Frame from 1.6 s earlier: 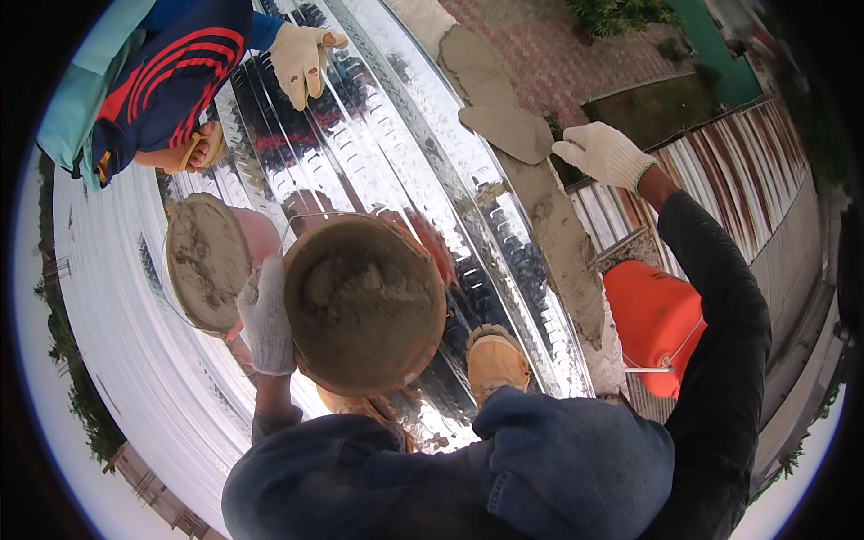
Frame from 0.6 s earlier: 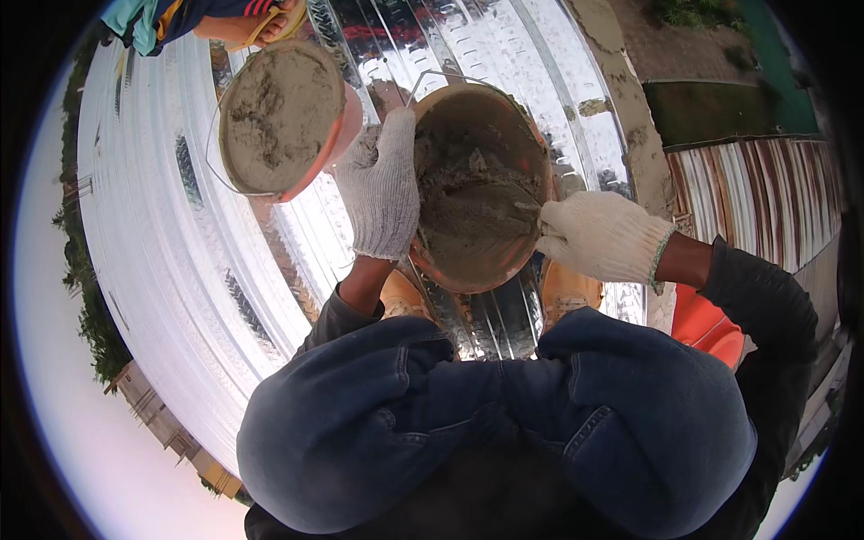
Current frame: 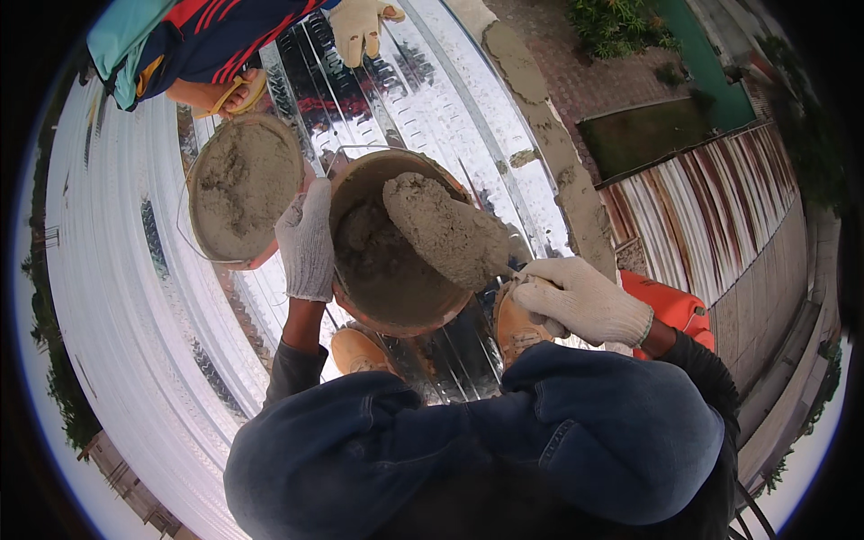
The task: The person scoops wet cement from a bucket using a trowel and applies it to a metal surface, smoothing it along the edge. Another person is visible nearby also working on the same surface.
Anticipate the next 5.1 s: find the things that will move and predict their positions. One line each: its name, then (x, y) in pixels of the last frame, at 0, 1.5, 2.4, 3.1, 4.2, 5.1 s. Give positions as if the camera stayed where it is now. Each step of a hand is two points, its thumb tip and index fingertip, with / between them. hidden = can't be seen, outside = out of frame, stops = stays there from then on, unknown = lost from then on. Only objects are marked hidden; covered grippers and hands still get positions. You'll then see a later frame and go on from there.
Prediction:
orange cement bucket: (398, 246) (389, 262) (388, 258) (397, 251) (427, 253) (405, 249)
wooden-handled metal trowel: (459, 239) (543, 95) (567, 149) (589, 151) (439, 298) (610, 156)
left hand: (314, 183)/(334, 193) (288, 226)/(302, 232) (292, 213)/(308, 228) (303, 207)/(314, 205) (357, 208)/(365, 223) (317, 208)/(327, 206)
right hand: (520, 290)/(529, 306) (581, 95)/(594, 90) (613, 170)/(616, 167) (603, 148)/(613, 169) (482, 323)/(508, 329) (598, 219)/(604, 208)

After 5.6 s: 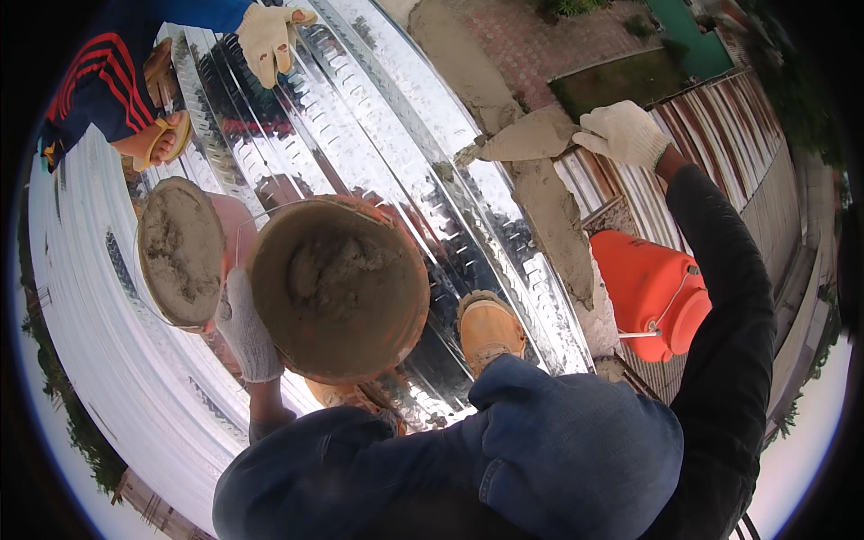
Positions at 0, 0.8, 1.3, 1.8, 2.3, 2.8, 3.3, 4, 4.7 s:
orange cement bucket: (337, 289) (334, 299) (331, 294) (326, 292) (331, 290) (343, 286) (372, 296) (353, 284) (345, 281)
wooden-handled metal trowel: (536, 136) (549, 183) (503, 168) (516, 192) (534, 177) (542, 176) (429, 263) (388, 327) (597, 169)
left hand: (242, 281)/(245, 266) (233, 291)/(250, 290) (233, 281)/(252, 278) (231, 279)/(249, 276) (234, 279)/(252, 285) (245, 285)/(255, 278) (291, 292)/(302, 294) (263, 273)/(277, 267) (251, 266)/(264, 268)
right hand: (580, 137)/(596, 131) (594, 187)/(604, 189) (541, 217)/(550, 233) (536, 241)/(541, 264) (560, 234)/(564, 251) (569, 238)/(569, 253) (520, 294)/(519, 273) (462, 360)/(473, 355) (578, 252)/(592, 236)

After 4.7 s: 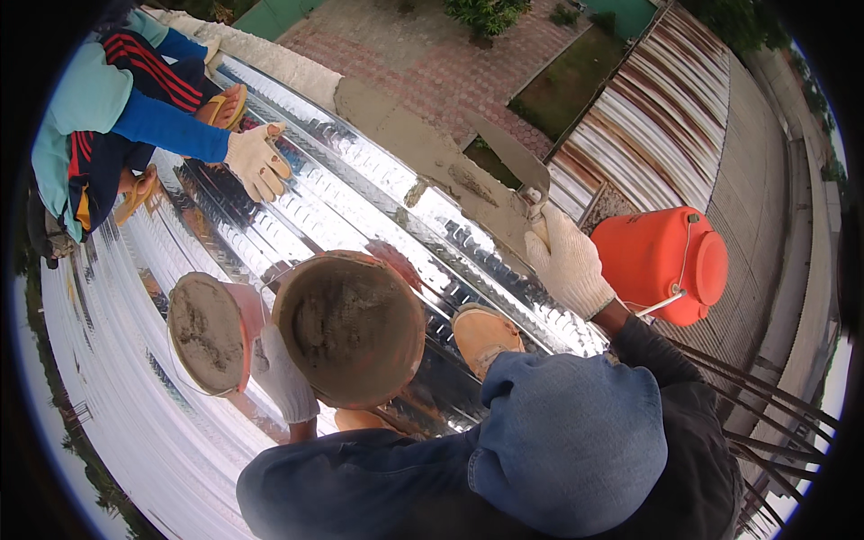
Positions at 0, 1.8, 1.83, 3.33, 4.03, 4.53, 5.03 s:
orange cement bucket: (348, 329) (350, 342) (348, 342) (347, 347) (347, 319) stops
wooden-handled metal trowel: (520, 162) (423, 116) (419, 114) (445, 126) (556, 185) (474, 247) (506, 276)
left hand: (268, 332)/(280, 333) (276, 357)/(272, 349) (276, 356)/(270, 349) (259, 359)/(253, 352) (263, 311)/(272, 305) stops
right hand: (533, 239)/(542, 221) (455, 106)/(471, 98) (451, 105)/(468, 99) (455, 109)/(477, 123) (585, 205)/(599, 223) (507, 274)/(515, 290) (544, 297)/(543, 310)

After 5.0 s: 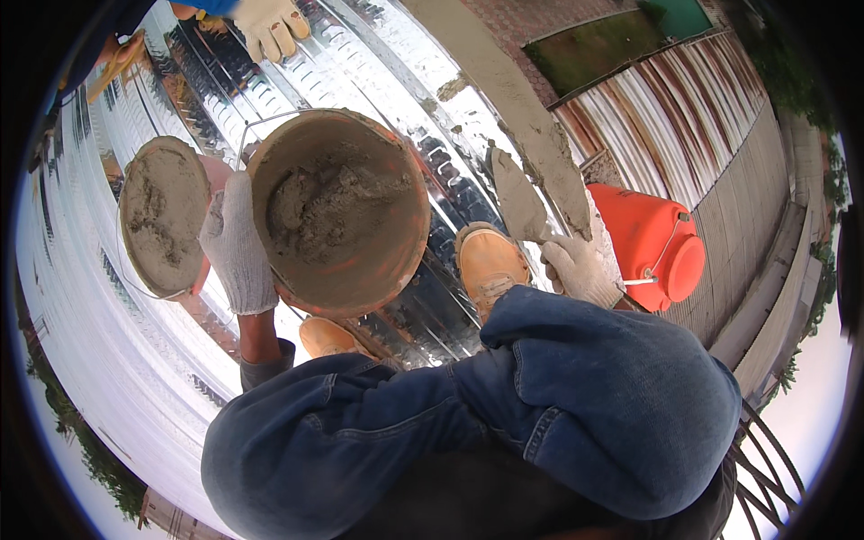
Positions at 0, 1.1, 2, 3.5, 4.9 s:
orange cement bucket: (337, 213) (352, 217) (357, 225) (335, 219) (325, 227)
wooden-handled metal trowel: (521, 204) (387, 231) (375, 239) (626, 163) (509, 172)
left hand: (236, 184)/(250, 179) (261, 207)/(273, 205) (269, 208)/(276, 202) (237, 201)/(247, 195) (222, 219)/(227, 207)
right hand: (557, 237)/(551, 251) (442, 249)/(450, 229) (425, 250)/(452, 236) (593, 228)/(596, 225) (533, 206)/(527, 232)

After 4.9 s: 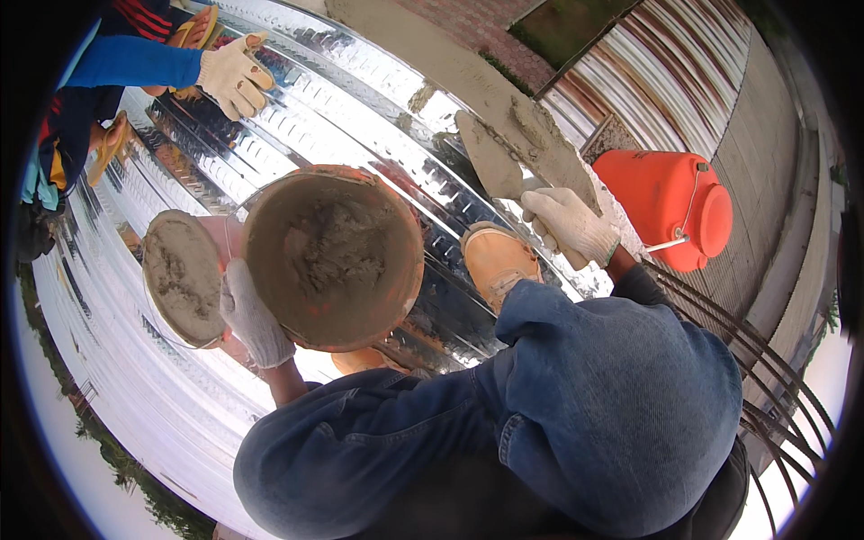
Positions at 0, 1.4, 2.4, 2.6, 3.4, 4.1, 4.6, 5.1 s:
orange cement bucket: (333, 258) (336, 255) (340, 257) (352, 248) (351, 252) (336, 253) stops
wooden-handled metal trowel: (495, 165) (524, 125) (562, 123) (550, 77) (382, 280) (612, 199) (573, 176) (495, 97)
left hand: (236, 271)/(239, 259) (243, 266)/(246, 255) (248, 268)/(252, 260) (261, 253)/(271, 252) (266, 252)/(275, 253) (247, 260)/(250, 251) (237, 271)/(245, 263) (244, 275)/(248, 266)
right hand: (527, 193)/(528, 221) (516, 158)/(503, 181) (575, 182)/(587, 177) (557, 156)/(568, 134) (432, 278)/(465, 266) (612, 251)/(624, 249) (568, 204)/(553, 218) (483, 127)/(468, 150)

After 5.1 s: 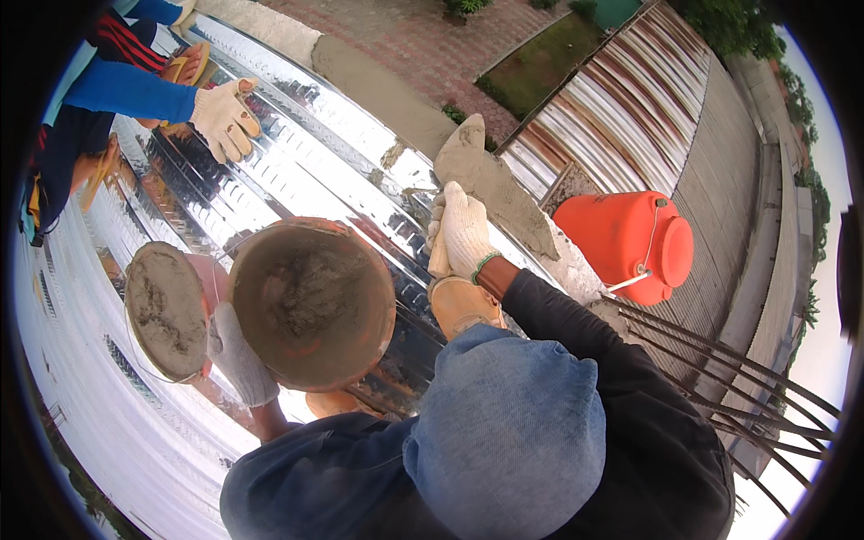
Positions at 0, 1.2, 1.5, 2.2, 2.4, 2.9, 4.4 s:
orange cement bucket: (312, 304) (310, 305) (305, 304) (314, 299) (315, 299) (324, 292) (330, 301)
wooden-handled metal trowel: (462, 155) (453, 208) (466, 186) (525, 223) (476, 170) (420, 105) (359, 253)
left hand: (225, 314)/(229, 306) (222, 318)/(229, 310) (216, 307)/(224, 300) (227, 300)/(235, 295) (230, 302)/(238, 298) (229, 300)/(235, 294) (272, 282)/(277, 301)
right hand: (450, 184)/(436, 205) (480, 239)/(485, 261) (480, 231)/(490, 243) (520, 256)/(505, 265) (464, 204)/(451, 214) (382, 156)/(381, 164) (407, 279)/(417, 266)

